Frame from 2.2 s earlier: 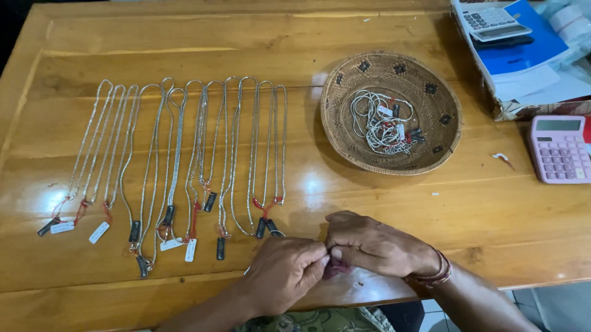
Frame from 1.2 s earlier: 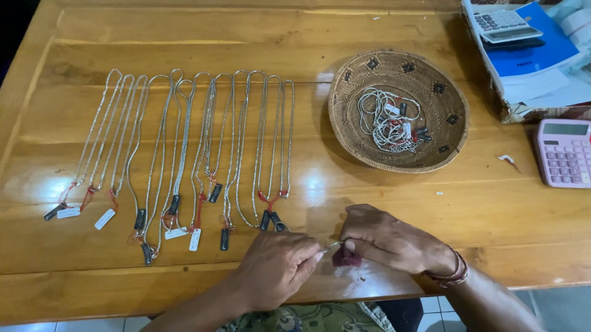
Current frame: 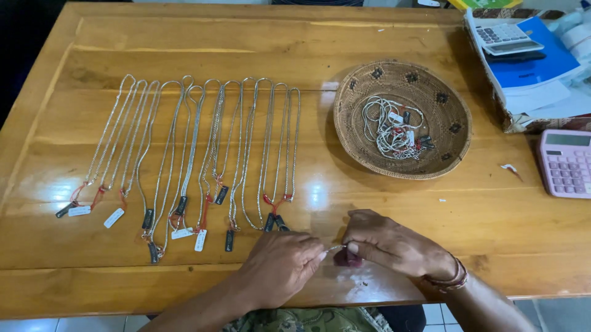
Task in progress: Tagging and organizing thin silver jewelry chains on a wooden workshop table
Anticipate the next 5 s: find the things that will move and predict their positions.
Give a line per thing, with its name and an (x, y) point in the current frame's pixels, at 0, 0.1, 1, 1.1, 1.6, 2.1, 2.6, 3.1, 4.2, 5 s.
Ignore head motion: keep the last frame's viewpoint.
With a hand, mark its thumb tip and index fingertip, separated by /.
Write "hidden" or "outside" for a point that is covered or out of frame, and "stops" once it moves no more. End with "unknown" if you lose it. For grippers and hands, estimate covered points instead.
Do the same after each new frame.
silver chain with tags: (334, 248) (331, 250) (327, 245) (330, 245) (336, 253) (331, 258) (336, 257) (340, 253) (331, 229) (341, 228)
small maroon polishing cloth: (346, 258) (337, 263) (342, 258) (343, 259) (344, 263) (339, 274) (354, 268) (360, 263) (327, 232) (360, 225)
left hand: (324, 256)/(310, 264) (329, 254)/(315, 262) (316, 246)/(299, 262) (318, 245)/(299, 260) (323, 260)/(304, 271) (327, 262)/(312, 270) (326, 264)/(310, 271) (325, 257)/(308, 268) (330, 255)/(330, 247) (324, 229)/(331, 228)
right hand: (351, 246)/(349, 254) (337, 252)/(342, 265) (348, 246)/(339, 258) (349, 246)/(339, 254) (351, 248)/(348, 256) (341, 264)/(339, 266) (354, 257)/(354, 260) (363, 250)/(358, 259) (340, 236)/(330, 238) (370, 233)/(364, 223)

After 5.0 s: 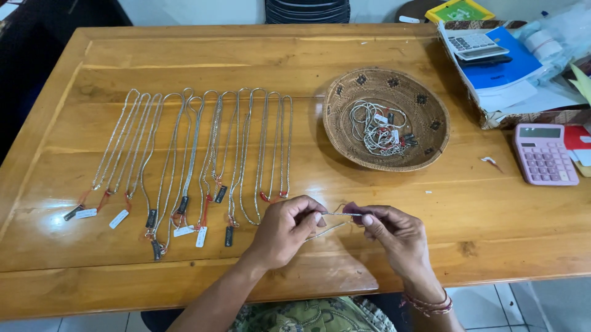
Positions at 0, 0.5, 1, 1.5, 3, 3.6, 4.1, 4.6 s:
silver chain with tags: (336, 216) (344, 211) (330, 214) (330, 224) (335, 236) (338, 252) (332, 240) (329, 237)
small maroon polishing cloth: (354, 212) (366, 196) (328, 206) (333, 222) (337, 250) (343, 262) (342, 262) (345, 268)
left hand: (320, 216)/(326, 216) (330, 219)/(332, 222) (330, 217)/(335, 223) (324, 225)/(322, 235) (328, 253)/(318, 261) (322, 262)/(335, 253) (322, 268)/(329, 264) (334, 266)/(330, 263)
right hand: (363, 219)/(357, 210) (368, 209)/(375, 199) (333, 230)/(336, 205) (334, 227)/(336, 218) (340, 255)/(332, 246) (355, 261)/(354, 266) (347, 265)/(341, 265) (346, 258)/(340, 269)

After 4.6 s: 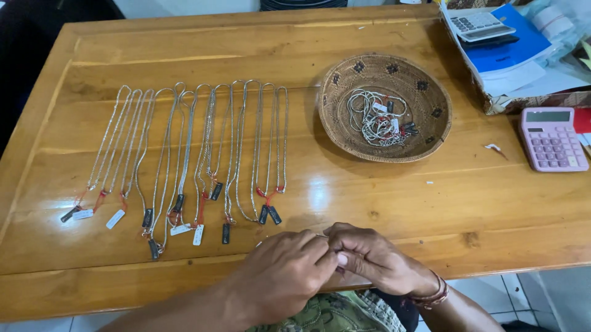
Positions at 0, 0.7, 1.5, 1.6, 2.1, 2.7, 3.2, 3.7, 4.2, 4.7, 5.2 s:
silver chain with tags: (323, 236) (316, 233) (324, 245) (324, 245) (327, 242) (331, 243) (332, 248) (327, 243) (325, 235) (325, 222) (328, 240)
small maroon polishing cloth: (339, 268) (347, 265) (329, 247) (328, 247) (332, 246) (328, 253) (335, 257) (330, 255) (327, 244) (325, 239) (324, 250)
left hand: (328, 265)/(325, 262) (325, 264)/(321, 265) (321, 246)/(310, 256) (323, 246)/(312, 256) (319, 241)/(308, 248) (328, 237)/(318, 245) (329, 244)/(316, 252) (325, 232)/(310, 240) (315, 218)/(298, 231) (316, 186)/(323, 201) (330, 180)/(325, 205)
right hand: (339, 258)/(335, 269) (342, 253)/(345, 268) (335, 248)/(329, 250) (331, 250)/(330, 249) (342, 247)/(340, 248) (338, 255)/(325, 255) (340, 255)/(334, 258) (339, 252)/(329, 261) (341, 241)/(331, 249) (341, 234)/(315, 228) (334, 248)/(327, 260)

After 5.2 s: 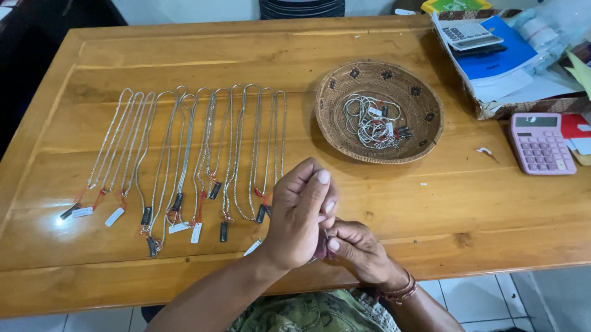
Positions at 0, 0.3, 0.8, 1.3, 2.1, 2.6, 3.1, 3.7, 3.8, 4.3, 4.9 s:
silver chain with tags: (325, 234) (326, 233) (323, 224) (326, 202) (334, 213) (331, 214) (328, 221) (324, 227) (324, 223) (333, 227) (333, 228)
small maroon polishing cloth: (321, 245) (324, 245) (321, 241) (356, 205) (351, 225) (330, 225) (336, 234) (326, 240) (340, 233) (347, 236) (337, 244)
left hand: (327, 174)/(322, 199) (322, 171)/(319, 193) (304, 158)/(304, 181) (292, 208)/(296, 213) (319, 207)/(300, 228) (322, 205)/(318, 225) (320, 213)/(304, 235) (315, 225)/(307, 241) (305, 221)/(301, 239) (325, 222)/(303, 240) (334, 231)/(313, 243)
right hand: (331, 243)/(324, 256) (332, 238)/(321, 248) (333, 236)/(324, 248) (363, 195)/(357, 214) (354, 213)/(358, 230) (341, 221)/(340, 235) (343, 227)/(340, 242) (328, 227)/(324, 244) (341, 223)/(342, 240) (346, 229)/(349, 238) (339, 239)/(350, 246)

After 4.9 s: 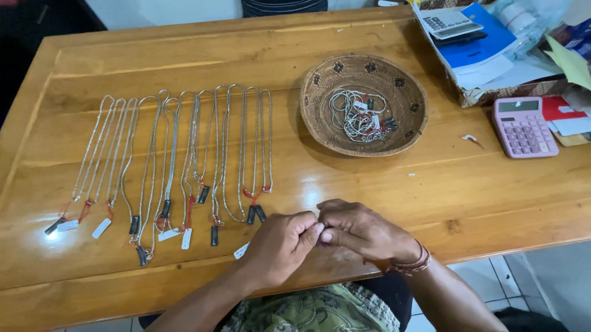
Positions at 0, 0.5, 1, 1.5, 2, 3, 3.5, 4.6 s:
silver chain with tags: (319, 224) (310, 227) (323, 232) (326, 233) (317, 224) (336, 215) (328, 214) (316, 231)
small maroon polishing cloth: (322, 240) (313, 240) (340, 233) (327, 241) (328, 232) (348, 214) (340, 206) hidden
left hand: (321, 227)/(300, 241) (302, 216)/(286, 238) (311, 251)/(320, 226) (326, 235)/(303, 250) (304, 220)/(284, 239) (328, 226)/(327, 239) (322, 219)/(313, 241) (327, 199)/(325, 209)
right hand: (324, 235)/(337, 241) (321, 237)/(315, 242) (343, 225)/(342, 237) (330, 241)/(328, 246) (336, 228)/(333, 235) (356, 209)/(345, 217) (342, 208)/(343, 213) (326, 191)/(326, 191)

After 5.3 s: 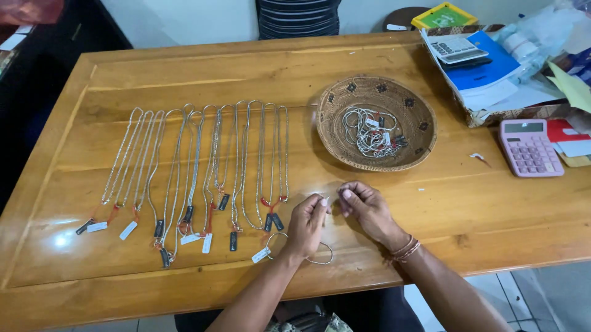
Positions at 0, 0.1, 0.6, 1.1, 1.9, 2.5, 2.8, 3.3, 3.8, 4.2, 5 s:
silver chain with tags: (323, 242) (323, 242) (323, 247) (323, 247) (323, 249) (324, 253) (320, 257) (323, 258) (316, 273) (313, 286) (334, 280)
small maroon polishing cloth: (340, 195) (334, 203) (334, 208) (334, 206) (338, 199) (334, 204) (333, 212) (335, 216) (325, 258) (326, 255) (356, 259)
left hand: (323, 201)/(330, 214) (327, 202)/(330, 216) (336, 203)/(338, 219) (339, 204)/(343, 220) (335, 204)/(342, 200) (335, 204)/(340, 207) (334, 212)/(341, 208) (326, 233)/(334, 235) (323, 246)/(328, 265) (324, 258)/(328, 275) (325, 240)/(341, 236)
right hand: (342, 192)/(336, 192) (337, 201)/(330, 194) (333, 200)/(331, 204) (335, 194)/(332, 199) (340, 190)/(338, 194) (336, 195)/(339, 196) (335, 205)/(338, 206) (341, 206)/(337, 209) (331, 246)/(332, 243) (334, 240)/(331, 246) (354, 263)/(356, 252)

